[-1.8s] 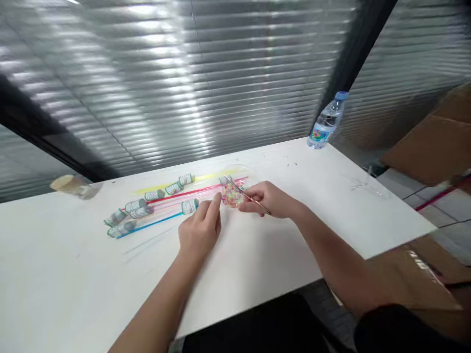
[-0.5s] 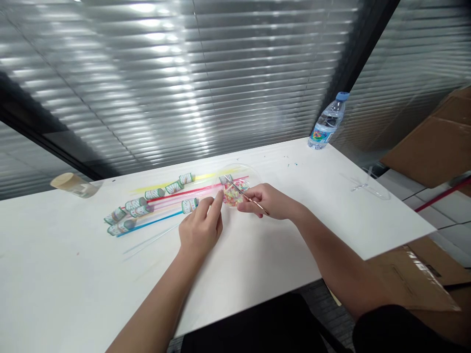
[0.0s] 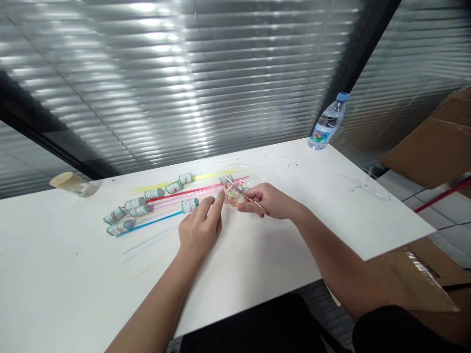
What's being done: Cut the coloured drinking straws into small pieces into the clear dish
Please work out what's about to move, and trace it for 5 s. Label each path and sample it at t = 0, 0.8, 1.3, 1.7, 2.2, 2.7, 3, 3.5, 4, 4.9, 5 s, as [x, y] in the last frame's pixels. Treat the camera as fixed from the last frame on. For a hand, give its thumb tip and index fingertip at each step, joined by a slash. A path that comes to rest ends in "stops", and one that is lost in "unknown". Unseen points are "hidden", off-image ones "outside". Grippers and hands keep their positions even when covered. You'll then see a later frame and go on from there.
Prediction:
small metal scissors: [244, 193] [249, 185] [248, 188] [247, 194] [247, 194] [247, 194] [245, 198] [244, 196] [250, 188] stops
right hand: [236, 208]/[254, 211] [241, 195]/[261, 203] [240, 198]/[259, 206] [237, 203]/[257, 209] [236, 205]/[254, 210] [238, 203]/[259, 210] [236, 208]/[256, 213] [235, 209]/[254, 213] [241, 196]/[263, 202] [240, 198]/[262, 205] [240, 200]/[262, 206]

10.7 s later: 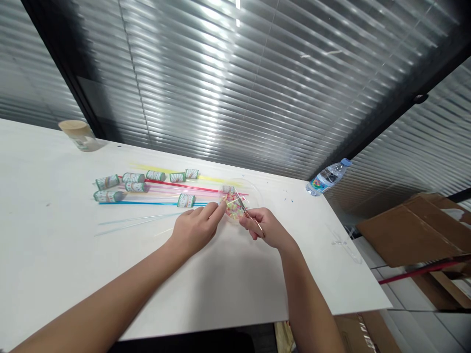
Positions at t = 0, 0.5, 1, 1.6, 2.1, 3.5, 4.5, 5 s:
right hand: [238, 219]/[257, 233] [240, 214]/[257, 228] [242, 214]/[258, 229] [240, 217]/[258, 232] [237, 219]/[257, 232] [245, 210]/[257, 227] [240, 215]/[257, 227] [244, 212]/[257, 227]

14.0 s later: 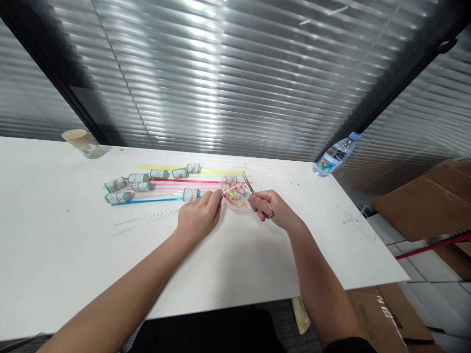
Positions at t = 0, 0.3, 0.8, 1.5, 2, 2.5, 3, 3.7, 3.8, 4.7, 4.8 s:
right hand: [246, 198]/[263, 213] [244, 200]/[257, 215] [241, 206]/[261, 218] [241, 205]/[261, 214] [243, 205]/[259, 217] [240, 207]/[261, 218] [239, 211]/[263, 215] [241, 203]/[260, 214] [241, 203]/[261, 214] [246, 199]/[259, 214] [246, 198]/[259, 213]

